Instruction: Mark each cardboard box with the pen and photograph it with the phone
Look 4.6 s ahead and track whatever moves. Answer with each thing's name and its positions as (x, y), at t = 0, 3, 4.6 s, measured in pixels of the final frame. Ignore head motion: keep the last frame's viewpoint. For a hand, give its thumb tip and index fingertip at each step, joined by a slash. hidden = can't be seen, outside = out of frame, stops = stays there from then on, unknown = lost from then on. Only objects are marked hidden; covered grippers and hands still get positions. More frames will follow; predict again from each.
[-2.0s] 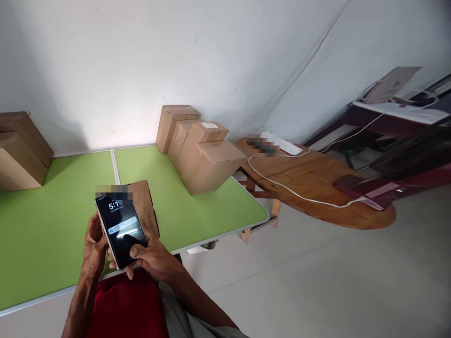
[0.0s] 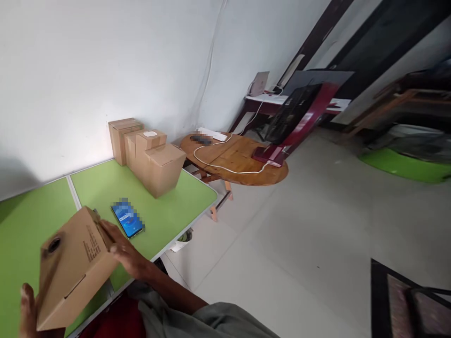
flat cardboard box with small black print: (74, 268) (185, 184) (185, 184)
plain taped cardboard box: hidden outside (73, 259)
right hand: (103, 249)/(97, 221) (19, 310)/(22, 281) (89, 225)/(69, 241)

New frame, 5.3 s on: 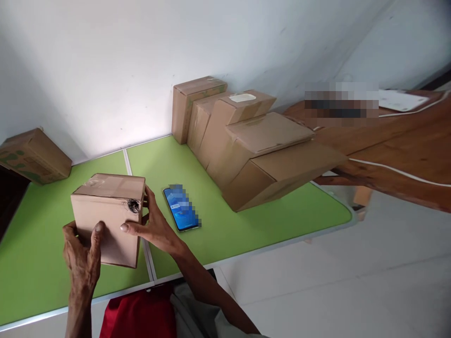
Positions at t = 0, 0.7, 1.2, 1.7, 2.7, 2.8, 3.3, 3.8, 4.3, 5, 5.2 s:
black and clear pen: (149, 205) (149, 205) (149, 205) (149, 205) (148, 208) (144, 209) (141, 217) (157, 210) (150, 209) (147, 208) (147, 208)
plain taped cardboard box: (111, 218) (107, 227) (100, 229) (102, 228) (106, 227) (105, 228) (105, 228) (105, 229) (105, 227) (102, 229) (102, 230)
left hand: (98, 221)/(81, 228) (96, 210)/(69, 197) (105, 215)/(88, 206) (104, 217)/(87, 202) (110, 216)/(91, 201) (114, 218)/(91, 201) (117, 218)/(92, 198) (119, 218)/(92, 199) (117, 219)/(91, 197) stops
right hand: (118, 231)/(137, 182) (120, 203)/(124, 181) (103, 221)/(112, 190) (108, 206)/(112, 182) (150, 197)/(157, 201) (146, 200)/(149, 204) (125, 213)/(119, 211) (148, 197)/(146, 201) unknown

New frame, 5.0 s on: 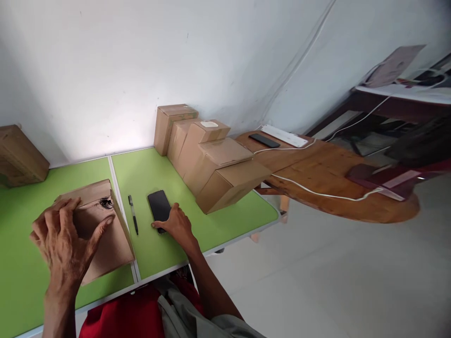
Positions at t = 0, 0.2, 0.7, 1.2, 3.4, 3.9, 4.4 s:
smartphone: (161, 209) (161, 216) (130, 226) (118, 233) (151, 200) stops
plain taped cardboard box: (92, 230) (91, 230) (86, 231) (85, 232) (90, 237) (237, 273) (301, 243)
left hand: (107, 217)/(77, 200) (107, 217)/(78, 200) (100, 216)/(74, 201) (98, 222)/(76, 204) unknown
right hand: (154, 225)/(165, 211) (156, 223)/(162, 219) (135, 254)/(124, 219) (120, 264)/(114, 229) (114, 242)/(116, 207) (319, 255)/(245, 243) (328, 229)/(308, 230)

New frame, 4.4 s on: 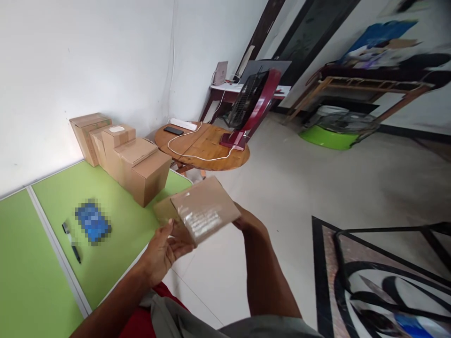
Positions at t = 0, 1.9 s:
left hand: (175, 220)/(175, 226) outside
right hand: (206, 195)/(202, 199) outside

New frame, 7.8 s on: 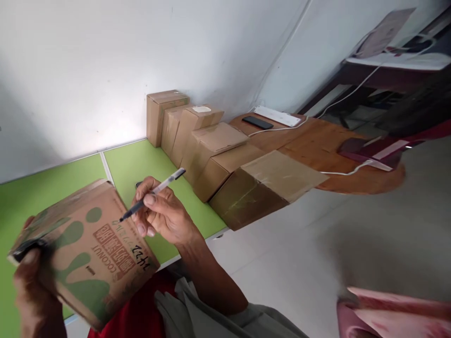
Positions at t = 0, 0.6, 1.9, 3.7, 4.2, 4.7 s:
smartphone: (140, 186) (140, 186) (140, 186) (152, 214) (91, 254) (159, 207)
black and clear pen: (152, 194) (135, 220) (161, 157) hidden hidden hidden
cardboard box with green coconut print: (88, 253) (121, 241) (95, 265) hidden hidden (96, 250)
left hand: (46, 236)/(47, 215) (96, 236)/(66, 202) (54, 251)/(64, 227) unknown
right hand: (143, 196)/(142, 200) (99, 229)/(91, 225) (140, 168)/(143, 177) (155, 247)/(138, 232) (92, 293)/(84, 264) (163, 216)/(150, 217)

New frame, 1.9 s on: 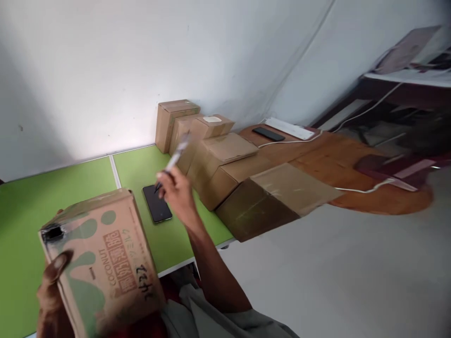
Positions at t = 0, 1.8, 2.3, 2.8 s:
smartphone: (156, 204) (162, 214) (109, 245) (167, 210)
cardboard box with green coconut print: (102, 263) hidden hidden (104, 248)
right hand: (151, 172)/(153, 181) (166, 247)/(148, 233) (106, 284)/(95, 258) (174, 219)/(159, 220)

